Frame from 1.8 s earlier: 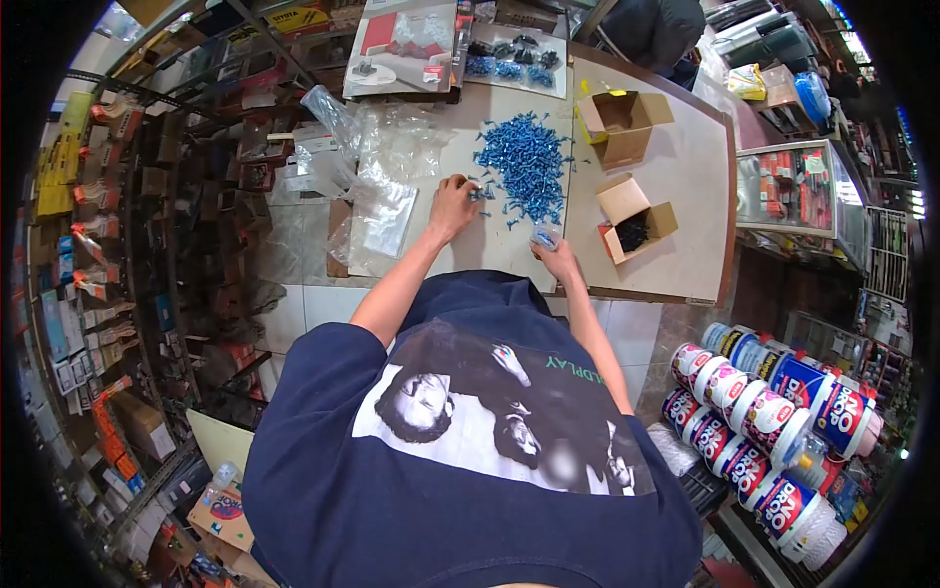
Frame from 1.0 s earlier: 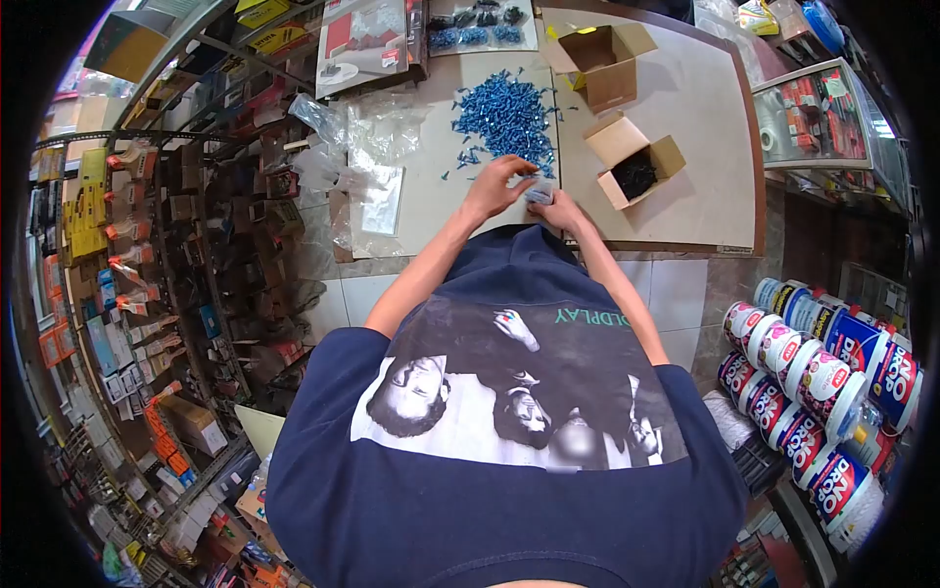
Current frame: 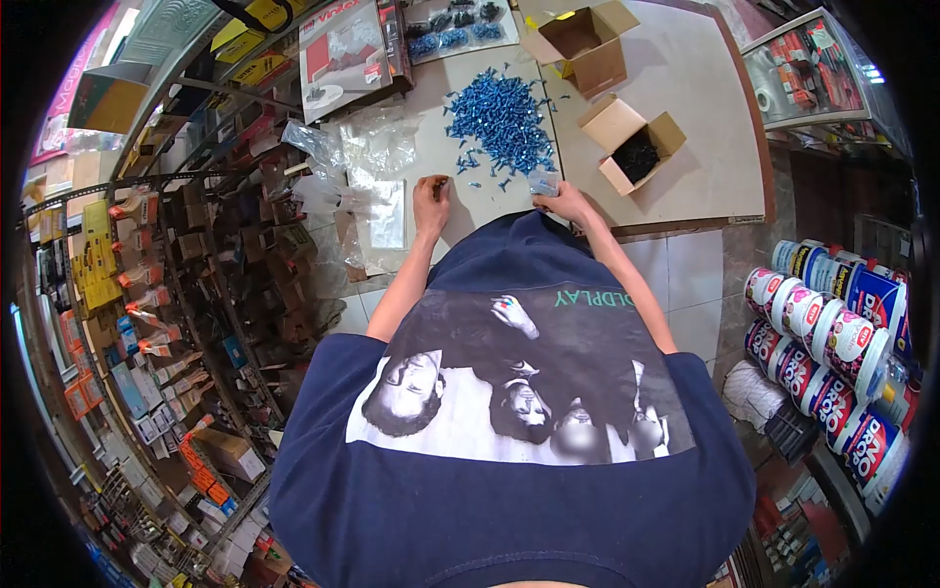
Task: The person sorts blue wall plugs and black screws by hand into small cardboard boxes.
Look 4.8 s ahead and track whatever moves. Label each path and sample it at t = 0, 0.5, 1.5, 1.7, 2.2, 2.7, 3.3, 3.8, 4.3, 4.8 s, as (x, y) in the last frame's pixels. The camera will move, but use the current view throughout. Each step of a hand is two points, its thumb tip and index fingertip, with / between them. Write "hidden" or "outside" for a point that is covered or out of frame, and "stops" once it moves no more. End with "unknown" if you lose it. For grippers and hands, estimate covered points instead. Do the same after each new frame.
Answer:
left hand: (447, 186)/(446, 178) (549, 183)/(549, 172) (468, 184)/(470, 177) (474, 177)/(474, 170) (551, 190)/(554, 179) (473, 182)/(469, 165) (463, 178)/(463, 169) (477, 185)/(472, 177) (549, 185)/(548, 172) (518, 182)/(512, 171)

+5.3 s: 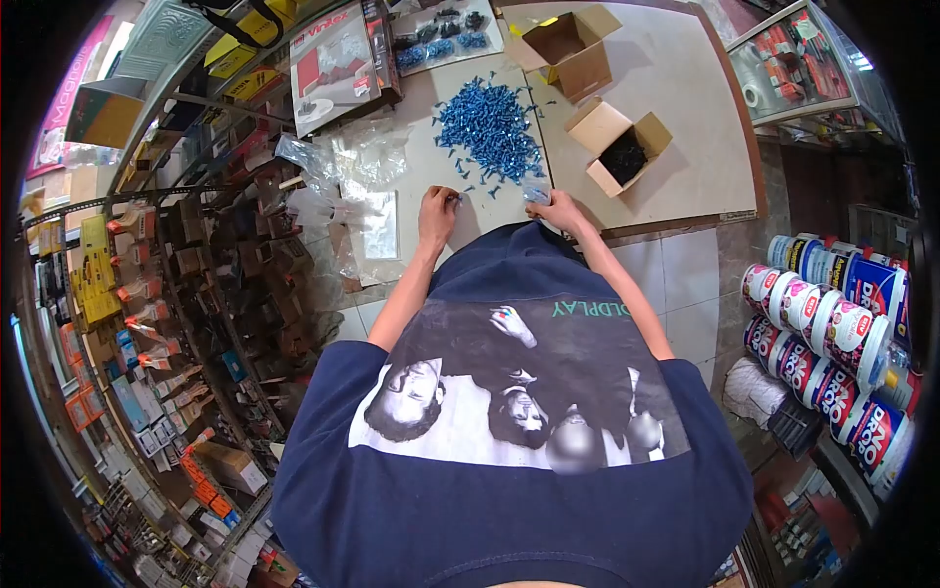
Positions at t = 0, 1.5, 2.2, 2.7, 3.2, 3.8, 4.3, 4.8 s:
left hand: (456, 201)/(454, 194) (466, 197)/(466, 187) (537, 183)/(537, 173) (522, 185)/(519, 174) (470, 193)/(473, 182) (471, 186)/(478, 178) (532, 196)/(541, 188) (484, 194)/(483, 177)

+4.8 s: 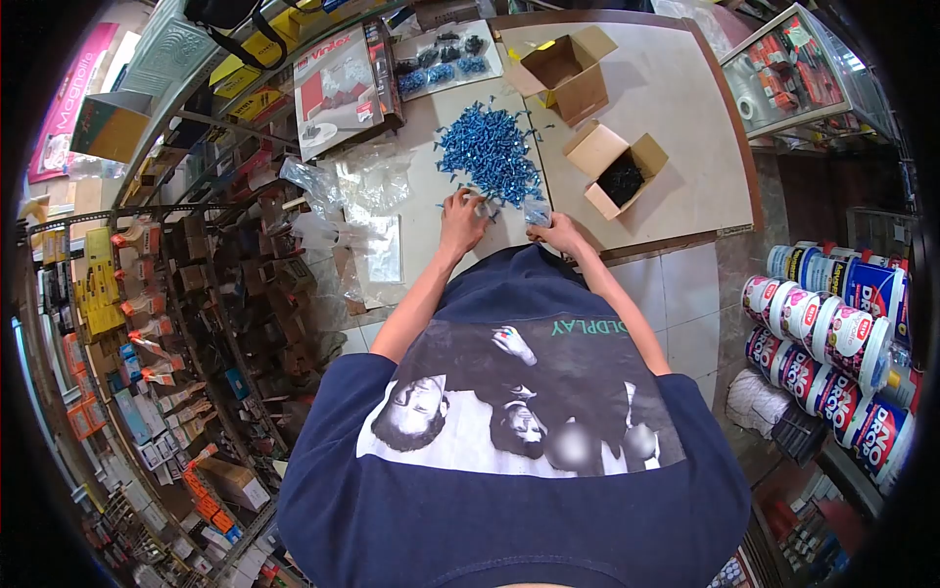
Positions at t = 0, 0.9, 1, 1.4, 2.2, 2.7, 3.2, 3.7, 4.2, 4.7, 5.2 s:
left hand: (485, 219)/(484, 201) (489, 216)/(489, 208) (489, 216)/(489, 208) (488, 226)/(490, 215) (537, 205)/(540, 187) (508, 208)/(503, 194) (480, 217)/(480, 209) (536, 210)/(532, 200) (500, 245)/(504, 209) (499, 232)/(491, 187) (485, 200)/(481, 177)

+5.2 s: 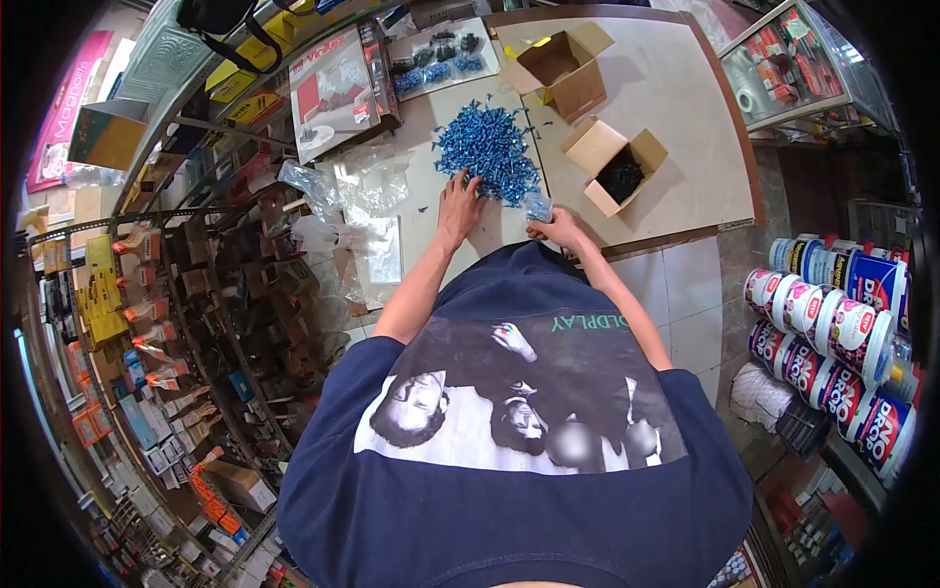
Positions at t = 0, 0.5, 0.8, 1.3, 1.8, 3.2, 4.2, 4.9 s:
left hand: (485, 199)/(479, 176) (466, 207)/(466, 199) (474, 201)/(469, 194) (542, 212)/(547, 199) (544, 216)/(550, 200) (479, 198)/(477, 187) (525, 202)/(527, 190) (541, 211)/(545, 203)

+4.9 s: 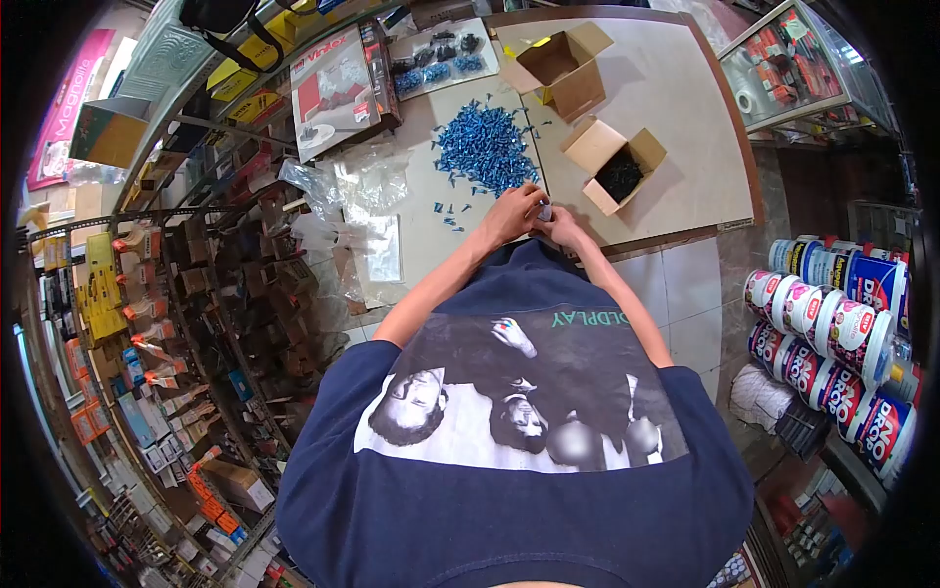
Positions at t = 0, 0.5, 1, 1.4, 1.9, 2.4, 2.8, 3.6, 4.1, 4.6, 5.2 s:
left hand: (540, 209)/(544, 201) (535, 207)/(534, 189) (458, 210)/(458, 202) (458, 206)/(459, 198) (540, 207)/(542, 201) (546, 215)/(545, 202) (549, 218)/(550, 192) (537, 216)/(533, 206) (474, 211)/(468, 189) (490, 214)/(490, 198) (471, 208)/(469, 196)

